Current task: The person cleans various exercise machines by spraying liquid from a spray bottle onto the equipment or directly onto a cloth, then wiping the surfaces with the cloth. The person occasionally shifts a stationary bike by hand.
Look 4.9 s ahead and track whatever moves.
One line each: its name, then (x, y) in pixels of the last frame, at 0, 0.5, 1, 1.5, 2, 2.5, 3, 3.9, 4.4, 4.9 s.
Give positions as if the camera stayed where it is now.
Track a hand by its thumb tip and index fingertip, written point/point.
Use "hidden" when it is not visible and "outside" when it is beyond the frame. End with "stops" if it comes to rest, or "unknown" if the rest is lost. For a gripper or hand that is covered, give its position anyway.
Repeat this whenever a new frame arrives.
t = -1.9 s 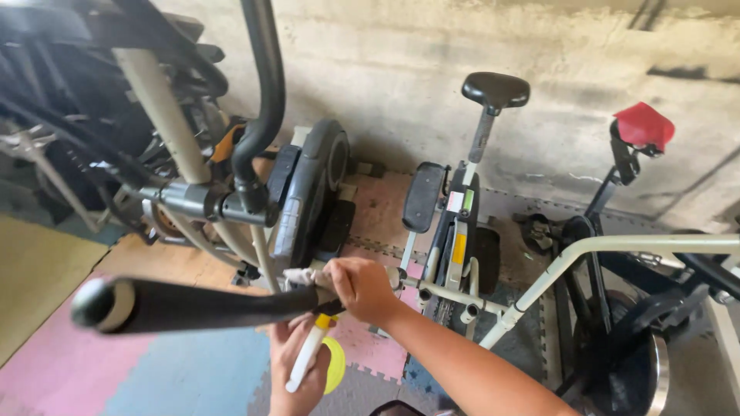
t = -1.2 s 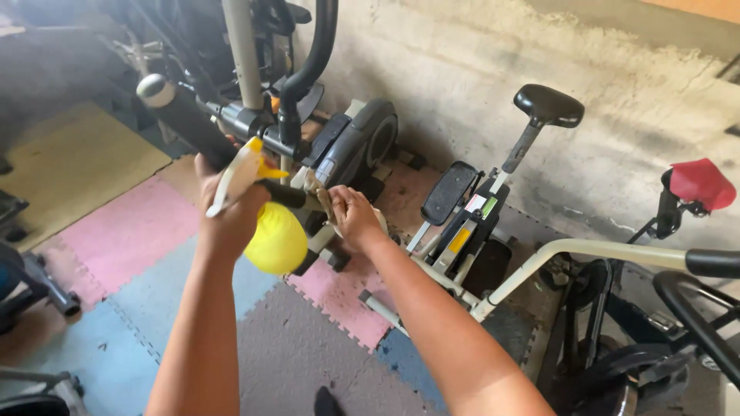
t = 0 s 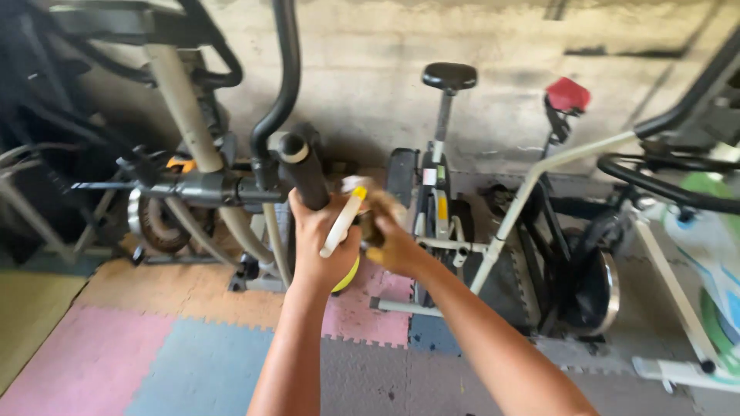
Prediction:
yellow spray bottle with white trigger head: (342, 245) (344, 239) (354, 216) (351, 223) (349, 240) (346, 256) (347, 257) (352, 249) (348, 250) (344, 279)
beige and dark cleaning cloth: (376, 210) (368, 209) (392, 217) (381, 204) (383, 211) (302, 138) (298, 158) (284, 135) (284, 146) (286, 151)
left hand: (346, 230)/(359, 203) (350, 225)/(360, 200) (357, 206)/(365, 181) (357, 211)/(367, 186) (358, 219)/(370, 196) (362, 229)/(367, 206) (356, 231)/(363, 209) (355, 234)/(370, 216) (352, 233)/(367, 216) (369, 235)/(357, 204)
right hand: (368, 246)/(373, 206) (365, 196)/(372, 203) (398, 211)/(393, 210) (396, 188)/(388, 185) (378, 207)/(373, 201) (295, 180)/(312, 119) (289, 193)/(287, 162) (275, 148)/(260, 130) (274, 146)/(268, 134) (288, 138)/(284, 123)

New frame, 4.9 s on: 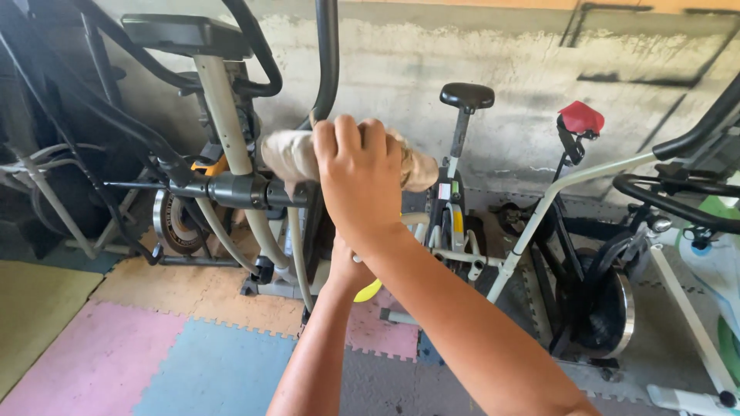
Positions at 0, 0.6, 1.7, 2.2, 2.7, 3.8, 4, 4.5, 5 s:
yellow spray bottle with white trigger head: (367, 287) (369, 264) (370, 280) (381, 328) (402, 386) outside outside (179, 388) (125, 308)
beige and dark cleaning cloth: (330, 159) (313, 178) (341, 200) (358, 219) (424, 260) outside (213, 411) (161, 326) (145, 258)
left hand: (392, 246)/(383, 215) (375, 250)/(391, 229) (378, 251)/(385, 231) (377, 311)/(376, 283) (401, 362)/(394, 337) outside outside (186, 365)/(189, 337) (136, 300)/(152, 285)
right hand: (332, 148)/(330, 134) (330, 189)/(307, 165) (333, 209)/(331, 186) (350, 227)/(358, 203) (419, 267)/(417, 249) outside outside/(201, 406) (166, 333)/(152, 328) (145, 262)/(144, 261)

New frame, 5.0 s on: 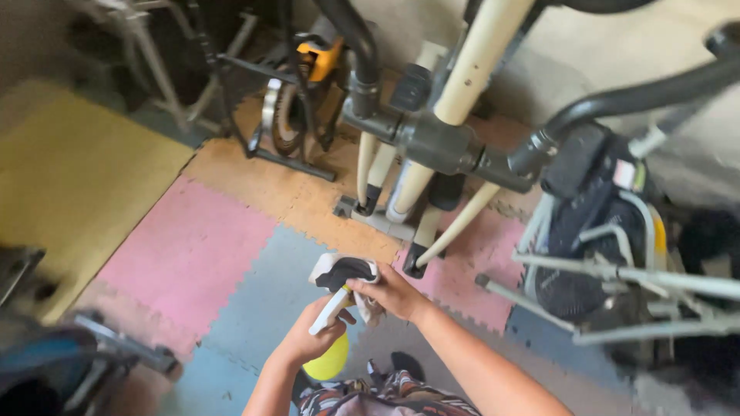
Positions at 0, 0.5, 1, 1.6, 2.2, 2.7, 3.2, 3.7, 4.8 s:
yellow spray bottle with white trigger head: (327, 339) (306, 296) (327, 283) (332, 258) (373, 273) (385, 273) (387, 271) stops
beige and dark cleaning cloth: (348, 280) (357, 270) (387, 273) (375, 255) (401, 275) (410, 278) (418, 270) (421, 270) (412, 285)
left hand: (338, 330)/(352, 311) (318, 298)/(333, 285) (340, 286)/(352, 276) (336, 263)/(355, 259) (375, 279)/(384, 275) (386, 277)/(394, 276) (393, 275)/(404, 270) (390, 272)/(400, 270) (391, 269)/(400, 267)
right hand: (351, 289)/(344, 279) (359, 284)/(363, 267) (397, 284)/(395, 282) (374, 265)/(373, 268) (402, 282)/(402, 277) (414, 284)/(410, 281) (431, 269)/(424, 268) (425, 266)/(426, 265) (418, 284)/(409, 274)

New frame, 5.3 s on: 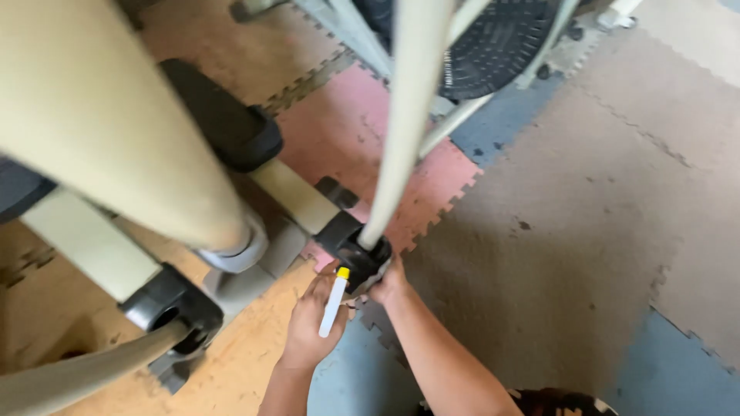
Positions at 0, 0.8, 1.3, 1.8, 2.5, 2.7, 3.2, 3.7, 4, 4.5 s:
yellow spray bottle with white trigger head: (332, 307) (311, 319) outside outside (290, 398) (295, 385) outside outside outside outside
beige and dark cleaning cloth: (370, 281) (363, 222) (358, 216) (341, 216) (319, 322) (317, 321) (308, 241) (305, 250) (304, 255) (312, 254)
left hand: (337, 306)/(339, 275) (324, 317)/(317, 284) outside/(258, 384) outside (306, 383)/(296, 369) (307, 369)/(296, 362) outside/(262, 381) outside outside outside
right hand: (381, 241)/(359, 241) (351, 229)/(348, 204) (348, 227)/(339, 204) (338, 251)/(320, 233) (340, 286)/(320, 291) (347, 296)/(319, 298) (312, 244)/(307, 220) (289, 235)/(289, 221) (292, 280)/(295, 256) (284, 257)/(289, 250)

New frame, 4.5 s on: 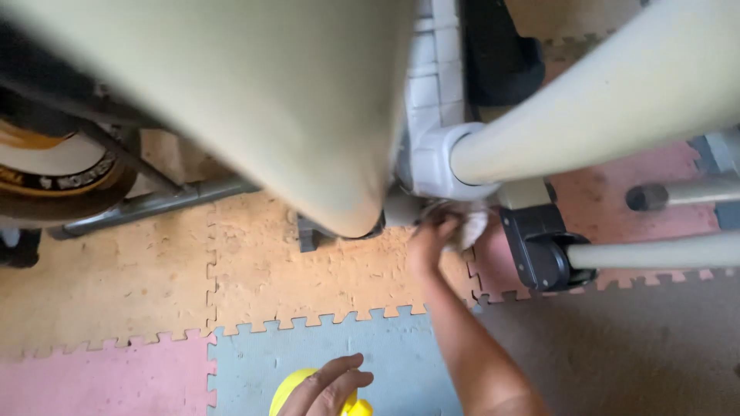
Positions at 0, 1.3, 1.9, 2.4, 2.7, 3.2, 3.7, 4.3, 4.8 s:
yellow spray bottle with white trigger head: (321, 399) outside (366, 403) (334, 412) outside outside outside outside outside
beige and dark cleaning cloth: (457, 224) (445, 215) (403, 217) (417, 223) (332, 214) (317, 178) (333, 215) (366, 221) (469, 211)
left hand: (361, 393)/(358, 374) (330, 399)/(339, 387) (370, 387)/(373, 358) (340, 403)/(345, 370) outside/(302, 406) outside outside outside outside/(257, 412)
right hand: (431, 209)/(437, 205) (456, 236)/(430, 217) (403, 242)/(393, 218) (396, 237)/(392, 216) (354, 223)/(340, 204) (315, 196)/(308, 177) (368, 236)/(334, 226) (395, 230)/(376, 216) (484, 198)/(481, 202)

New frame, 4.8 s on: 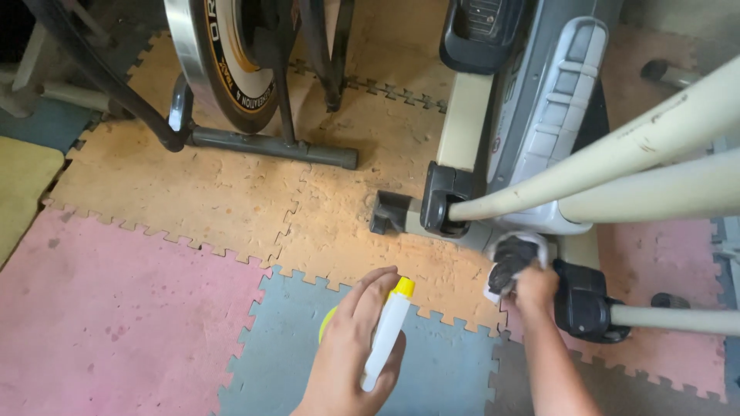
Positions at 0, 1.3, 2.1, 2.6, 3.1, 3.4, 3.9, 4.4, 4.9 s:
yellow spray bottle with white trigger head: (372, 333) (320, 368) outside outside hidden hidden hidden hidden outside
beige and dark cleaning cloth: (512, 263) (394, 293) outside outside outside hidden hidden outside (266, 202)
left hand: (389, 341)/(394, 277) (358, 360)/(353, 316) outside outside unknown
right hand: (531, 257)/(525, 261) (431, 290)/(394, 294) outside outside outside unknown

